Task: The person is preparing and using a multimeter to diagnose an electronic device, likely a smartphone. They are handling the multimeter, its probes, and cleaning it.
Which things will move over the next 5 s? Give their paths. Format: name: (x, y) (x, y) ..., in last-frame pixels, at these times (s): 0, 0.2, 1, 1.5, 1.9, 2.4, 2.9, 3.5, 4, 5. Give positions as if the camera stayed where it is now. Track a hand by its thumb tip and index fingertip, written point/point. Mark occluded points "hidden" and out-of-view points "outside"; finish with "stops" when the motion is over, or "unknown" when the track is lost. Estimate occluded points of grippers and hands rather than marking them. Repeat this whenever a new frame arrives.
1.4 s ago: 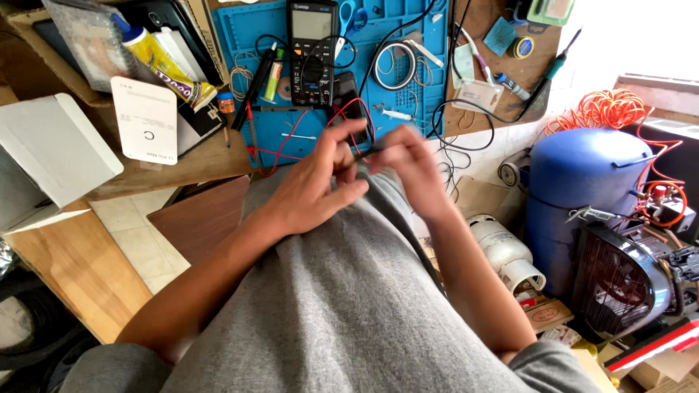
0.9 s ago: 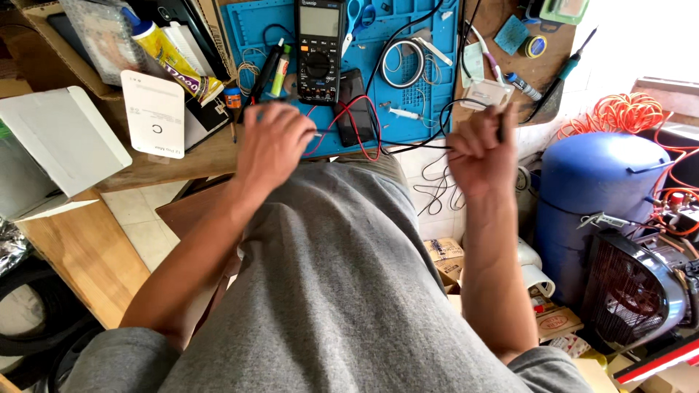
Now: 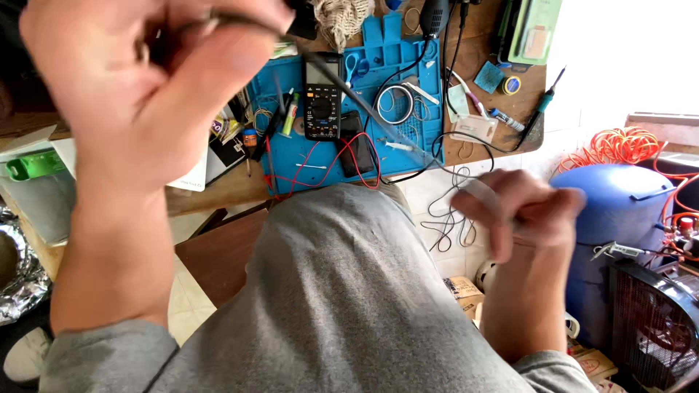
black cable: (366, 109) (423, 172) (403, 155) (419, 141) (411, 139) (491, 137) (389, 155) (418, 152) (414, 151) (470, 128)
right hand: (520, 216)/(492, 254) (552, 196)/(533, 212) (431, 162)/(421, 161) (458, 112)/(428, 146) (407, 143)/(385, 142) (522, 101)/(510, 144) (355, 215)/(358, 136) (396, 153)/(405, 162) (392, 143)/(411, 161) (487, 96)/(469, 123)

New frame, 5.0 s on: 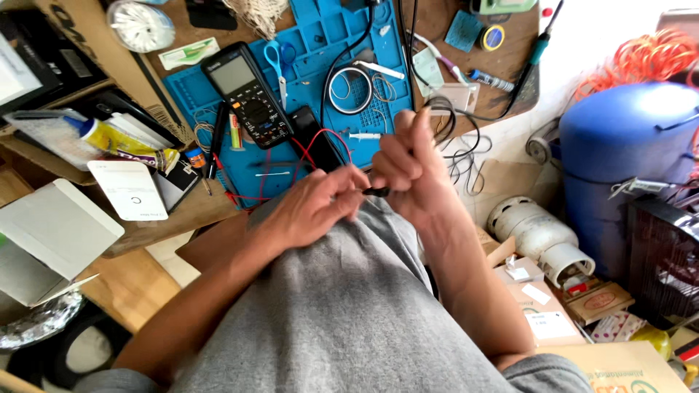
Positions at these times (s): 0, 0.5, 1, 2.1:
black cable: (413, 153) (420, 125) (278, 205) (353, 142)
left hand: (364, 196)/(366, 196) (255, 206)/(264, 226) (210, 254)/(253, 209) (338, 236)/(326, 222)
right hand: (427, 113)/(410, 149) (447, 84)/(420, 135) (238, 241)/(256, 190) (364, 85)/(354, 140)

